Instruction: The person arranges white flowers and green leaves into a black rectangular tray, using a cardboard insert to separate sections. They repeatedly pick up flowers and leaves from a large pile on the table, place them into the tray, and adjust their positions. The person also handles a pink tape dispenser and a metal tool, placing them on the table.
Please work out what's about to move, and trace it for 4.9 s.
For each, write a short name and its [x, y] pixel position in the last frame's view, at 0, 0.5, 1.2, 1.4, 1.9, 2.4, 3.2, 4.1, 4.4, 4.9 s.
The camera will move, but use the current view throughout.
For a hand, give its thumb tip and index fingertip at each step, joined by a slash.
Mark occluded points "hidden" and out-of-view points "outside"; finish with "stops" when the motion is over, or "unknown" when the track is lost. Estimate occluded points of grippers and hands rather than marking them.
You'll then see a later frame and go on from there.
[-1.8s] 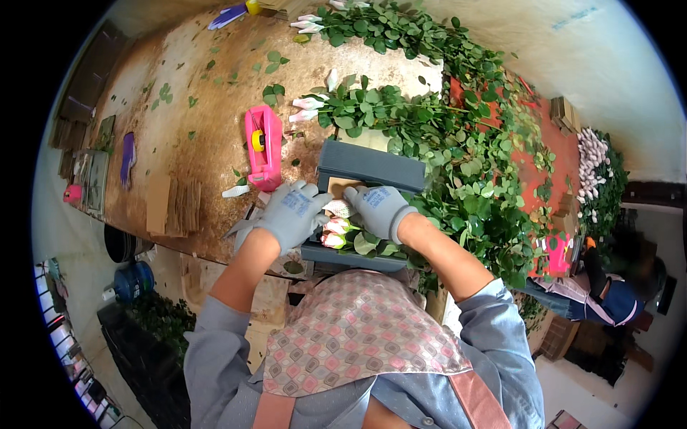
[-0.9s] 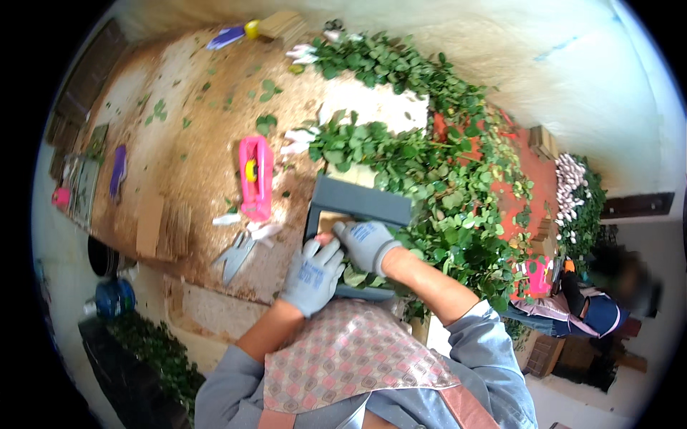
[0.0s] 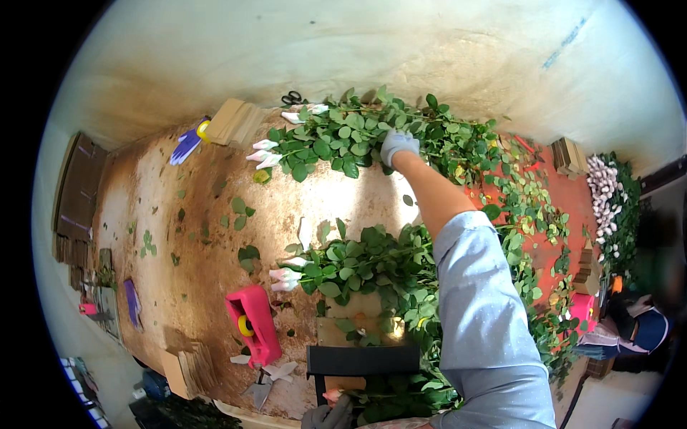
leafy long-stemmed rose: [376, 124] [423, 108] [411, 365] [413, 364] [403, 395] [399, 395] [389, 386] [399, 391] stops
leafy long-stemmed rose: hidden hidden hidden hidden hidden hidden hidden hidden [313, 167] [327, 144]
white mesh bud sleeve: [318, 109] [320, 107] [328, 366] [332, 366] [325, 361] [321, 363] [289, 352] [308, 372] stops
white mesh bud sleeve: hidden hidden hidden hidden hidden hidden hidden hidden [237, 181] [262, 157]
left hand: [342, 413]/[348, 404] [346, 411]/[348, 402] [350, 402]/[352, 390] [351, 404]/[352, 395] [346, 402]/[349, 390] [340, 408]/[347, 396] [269, 371]/[266, 369] [354, 403]/[350, 387] [350, 405]/[350, 389] [348, 413]/[340, 392]
right hand: [387, 145]/[393, 133] [457, 114]/[455, 100] [475, 363]/[475, 351] [484, 363]/[479, 347] [355, 377]/[350, 364] [349, 373]/[342, 363] [359, 367]/[351, 357] [360, 380]/[347, 367] [338, 272]/[328, 254] [340, 145]/[343, 127]

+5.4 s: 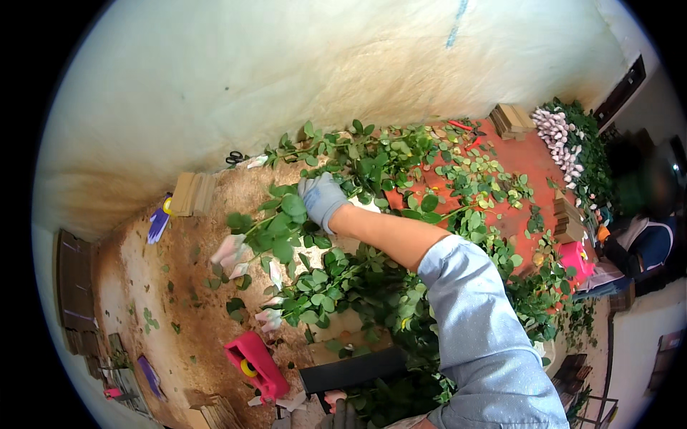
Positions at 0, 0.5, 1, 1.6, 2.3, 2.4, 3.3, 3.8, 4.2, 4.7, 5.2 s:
leafy long-stemmed rose: [288, 214] [294, 176] [277, 130] [397, 381] [402, 400] [397, 382] [384, 374] [383, 366] [395, 363] [393, 362] [395, 382]
white mesh bud sleeve: [227, 251] [225, 206] [171, 65] [329, 384] [329, 394] [325, 380] [301, 391] [291, 396] stops
left hand: [360, 418]/[351, 403] [360, 416]/[353, 399] [362, 413]/[355, 397] [360, 408]/[351, 391] [356, 407]/[349, 396] [356, 407]/[350, 398] [310, 411]/[298, 404] [347, 384]/[336, 370] [351, 377]/[344, 366] [329, 382]/[312, 371] [352, 409]/[344, 392]
right hand: [311, 201]/[308, 186] [329, 156]/[316, 144] [327, 137]/[312, 128] [443, 354]/[441, 348] [357, 401]/[352, 394] [348, 389]/[345, 381] [359, 377]/[347, 368] [349, 380]/[344, 374] [352, 383]/[346, 377] [348, 389]/[343, 380] [400, 394]/[395, 387]

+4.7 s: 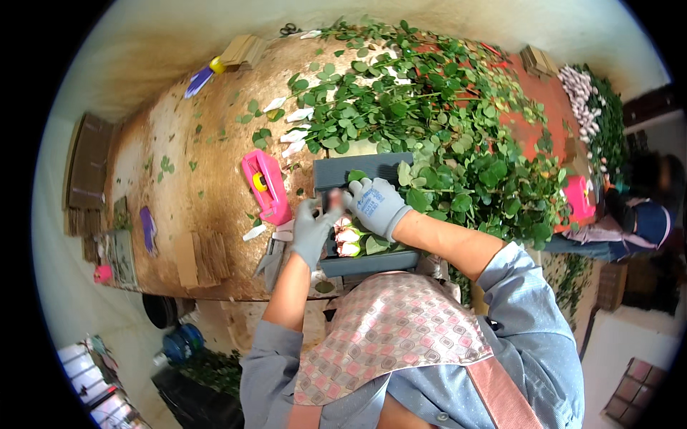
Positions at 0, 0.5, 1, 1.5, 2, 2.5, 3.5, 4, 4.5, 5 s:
brown cardboard insert: [187, 261] [187, 261] [187, 261] [187, 261] [187, 261] [187, 261] [187, 261] [185, 257] [189, 251] [161, 253]
white mesh bud sleeve: [319, 222] [319, 222] [319, 222] [319, 222] [319, 222] [318, 219] [260, 319] hidden hidden hidden
white mesh bud sleeve: [286, 226] [286, 226] [286, 226] [295, 235] [306, 226] [290, 257] [263, 315] hidden hidden hidden
white mesh bud sleeve: [254, 232] [254, 232] [254, 232] [254, 232] [254, 232] [254, 232] [261, 318] hidden hidden hidden
white mesh bud sleeve: [283, 236] [283, 236] [283, 236] [303, 243] [306, 229] [290, 260] [263, 315] hidden hidden hidden
left hand: [333, 208]/[318, 200] [352, 226]/[350, 201] [353, 238]/[349, 203] [301, 236]/[290, 217] [310, 239]/[295, 225] [327, 225]/[318, 212] [266, 325]/[255, 315] [198, 265]/[168, 259] [201, 260]/[175, 259] [178, 261]/[149, 258]
right hand: [352, 208]/[349, 198] [405, 205]/[402, 195] [428, 194]/[430, 187] [442, 193]/[446, 168] [424, 208]/[427, 183] [425, 207]/[429, 183] [389, 237]/[386, 212] [372, 254]/[367, 233] [379, 265]/[376, 247] [330, 301]/[321, 276]

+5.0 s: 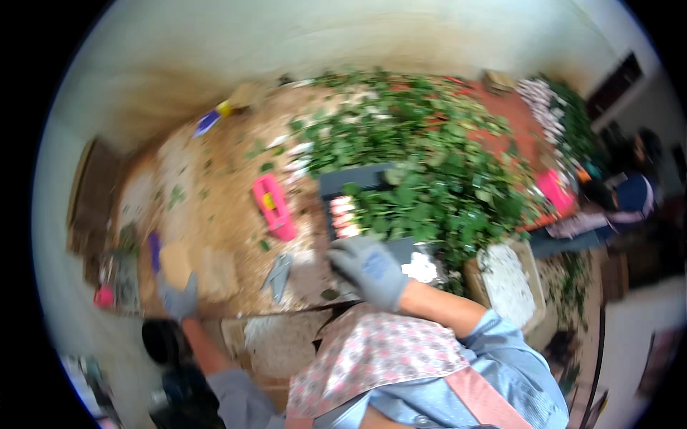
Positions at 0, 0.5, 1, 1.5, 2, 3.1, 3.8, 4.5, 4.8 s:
dark gray bouquet wrapper: [365, 214] [365, 214] [365, 214] [365, 214] [365, 214] [365, 214] [365, 231] [368, 217] [365, 214]
brown cardboard insert: [175, 264] [332, 212] [344, 232] [357, 253] [365, 222] [352, 216] [356, 220] [352, 202] [352, 202]
left hand: [190, 275]/[161, 269] [338, 222]/[324, 201] [408, 224]/[403, 213] [333, 248]/[324, 255] [308, 241]/[308, 236] [351, 249]/[347, 224] [356, 244]/[353, 215] [325, 237]/[327, 226] [361, 263]/[366, 242]
right hand: [340, 280]/[331, 255] [331, 237]/[332, 220] [398, 211]/[400, 207] [370, 245]/[375, 242] [370, 204]/[374, 207] [361, 232]/[356, 213] [385, 270]/[373, 252] [373, 214]/[379, 215] [369, 207]/[376, 200]

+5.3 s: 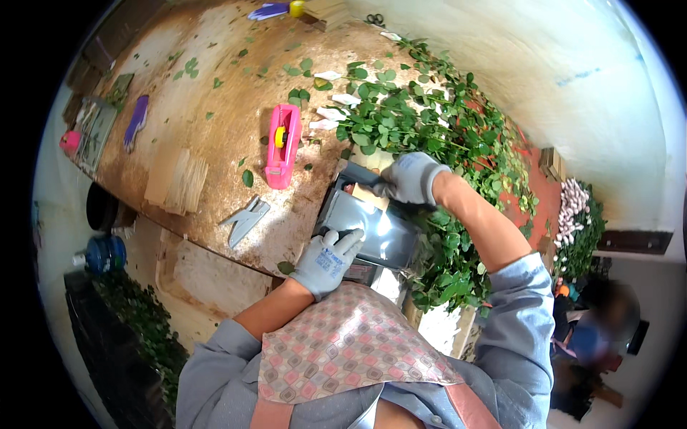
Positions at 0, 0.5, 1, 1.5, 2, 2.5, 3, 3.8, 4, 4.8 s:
gray metal plier stapler: [247, 220] [247, 220] [247, 220] [259, 207] [246, 217] [285, 198] [301, 200] [320, 170] [326, 182] [338, 190]
dark gray bouquet wrapper: [369, 218] [357, 214] [353, 212] [372, 222] [378, 230] [380, 229] [381, 229] [362, 219] [355, 215] [354, 216]
left hand: [341, 260]/[358, 243] [350, 270]/[355, 254] [347, 266]/[357, 253] [272, 227]/[274, 212] [253, 231]/[246, 218] [279, 219]/[284, 211] [299, 221]/[304, 205] [301, 157]/[306, 152] [316, 166]/[316, 163] [324, 174]/[325, 169]
right hand: [378, 189]/[392, 186] [377, 232]/[388, 227] [373, 240]/[383, 238] [346, 219]/[362, 227] [344, 215]/[358, 217] [343, 217]/[362, 216] [342, 217]/[357, 216] [362, 218]/[375, 213] [365, 219]/[375, 219] [370, 215]/[377, 216]

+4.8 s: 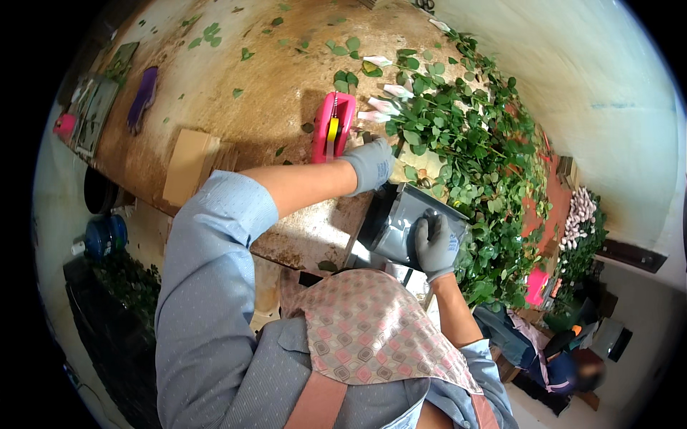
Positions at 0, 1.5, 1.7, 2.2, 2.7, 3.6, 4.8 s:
gray metal plier stapler: [381, 187] [346, 208] [402, 199] [446, 235] [458, 252] [445, 251] [275, 209]
dark gray bouquet wrapper: [415, 228] [414, 227] [428, 237] [418, 226] stops
left hand: [372, 172]/[372, 166] [374, 247]/[372, 226] [431, 213]/[426, 205] [392, 258]/[423, 229] [395, 256]/[427, 234] [393, 256]/[429, 235] [274, 229]/[263, 203]
right hand: [421, 221]/[426, 222] [405, 225]/[429, 196] [410, 251]/[432, 204] [450, 264]/[448, 254] [469, 279]/[461, 265] [452, 273]/[460, 259] [460, 240]/[464, 231]

